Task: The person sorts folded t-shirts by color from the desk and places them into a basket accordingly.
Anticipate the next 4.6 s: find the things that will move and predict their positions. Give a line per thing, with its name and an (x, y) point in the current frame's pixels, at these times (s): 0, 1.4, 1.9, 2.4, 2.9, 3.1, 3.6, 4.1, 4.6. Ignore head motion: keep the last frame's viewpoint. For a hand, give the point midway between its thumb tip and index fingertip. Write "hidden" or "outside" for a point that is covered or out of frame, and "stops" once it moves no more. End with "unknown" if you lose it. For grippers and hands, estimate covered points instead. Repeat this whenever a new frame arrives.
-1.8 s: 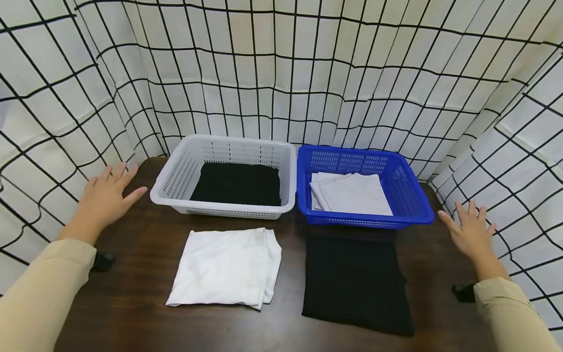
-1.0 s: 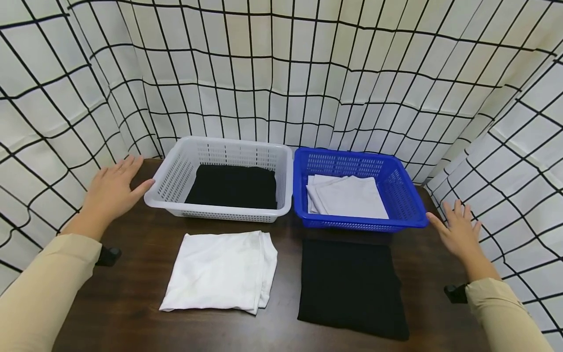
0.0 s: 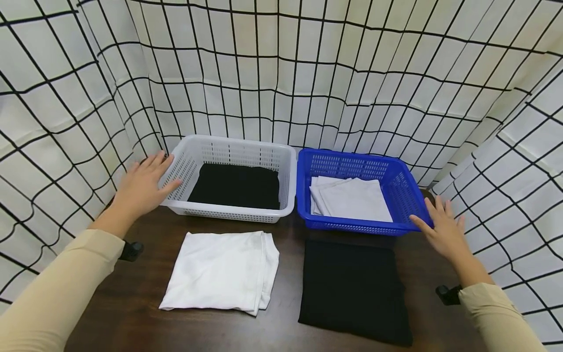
right hand: (406, 204) (386, 208) (380, 210) (375, 212) unknown

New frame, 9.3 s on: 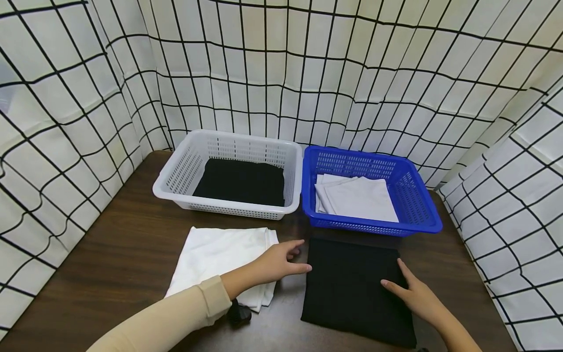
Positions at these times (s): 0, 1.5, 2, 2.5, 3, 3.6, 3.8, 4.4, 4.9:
folded black t-shirt: (356, 289) (356, 289) (356, 289) (356, 289) (356, 289) (356, 289) (356, 289) (353, 287) (341, 281)
left hand: (296, 253) (300, 252) (305, 253) (307, 257) (305, 258) (306, 258) (305, 259) (299, 252) (286, 245)
right hand: (378, 266) (387, 261) (388, 264) (383, 266) (376, 269) (377, 272) (378, 272) (381, 266) (369, 256)

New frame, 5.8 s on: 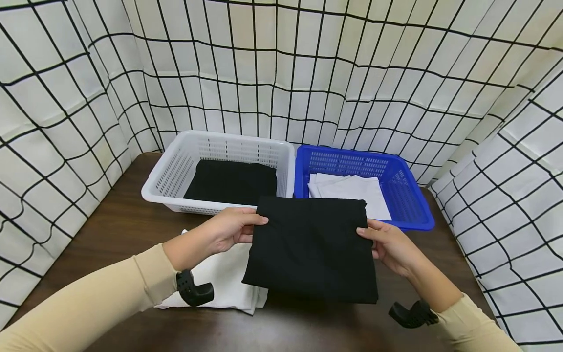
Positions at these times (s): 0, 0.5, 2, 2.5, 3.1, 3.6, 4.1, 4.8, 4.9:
folded black t-shirt: (312, 247) (298, 222) (258, 172) (249, 164) (240, 164) (238, 169) (236, 175) stops
left hand: (259, 220) (247, 195) (214, 148) (205, 140) (195, 139) (197, 145) (200, 157) stops
right hand: (340, 225) (329, 202) (292, 156) (280, 150) (268, 149) (265, 155) (261, 163) (259, 168) (258, 168)

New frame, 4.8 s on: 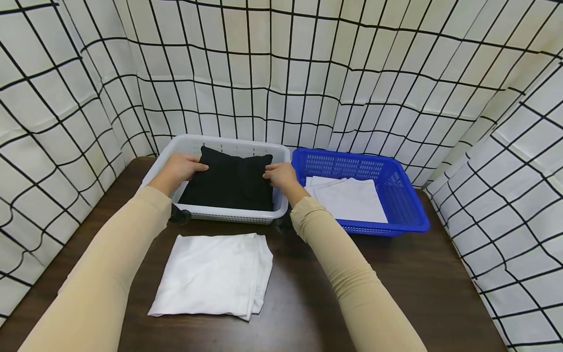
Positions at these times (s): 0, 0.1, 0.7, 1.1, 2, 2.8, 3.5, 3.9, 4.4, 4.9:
left hand: (198, 165) (197, 165) (184, 170) (176, 172) (174, 193) (184, 233) (169, 249) (169, 257) stops
right hand: (255, 171) (253, 171) (256, 170) (256, 186) (272, 219) (268, 256) (270, 258) (266, 260) stops

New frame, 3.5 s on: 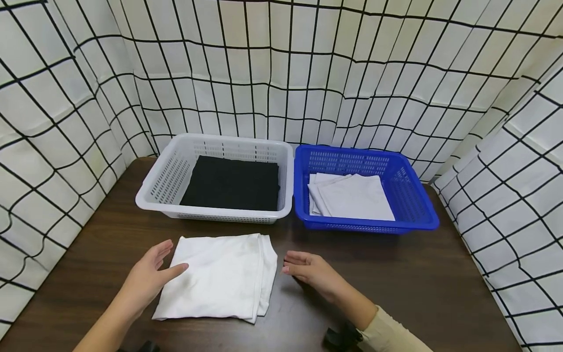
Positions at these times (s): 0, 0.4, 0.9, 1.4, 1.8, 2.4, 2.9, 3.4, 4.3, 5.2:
folded white t-shirt: (218, 278) (218, 278) (218, 278) (218, 278) (218, 278) (218, 278) (217, 278) (219, 279) (237, 271) (250, 263)
left hand: (171, 252) (171, 259) (169, 260) (167, 259) (168, 259) (170, 260) (173, 262) (176, 265) (192, 257) (203, 246)
right hand: (274, 259) (269, 261) (270, 260) (268, 258) (261, 260) (250, 263) (247, 264) (248, 265) (266, 259) (285, 250)

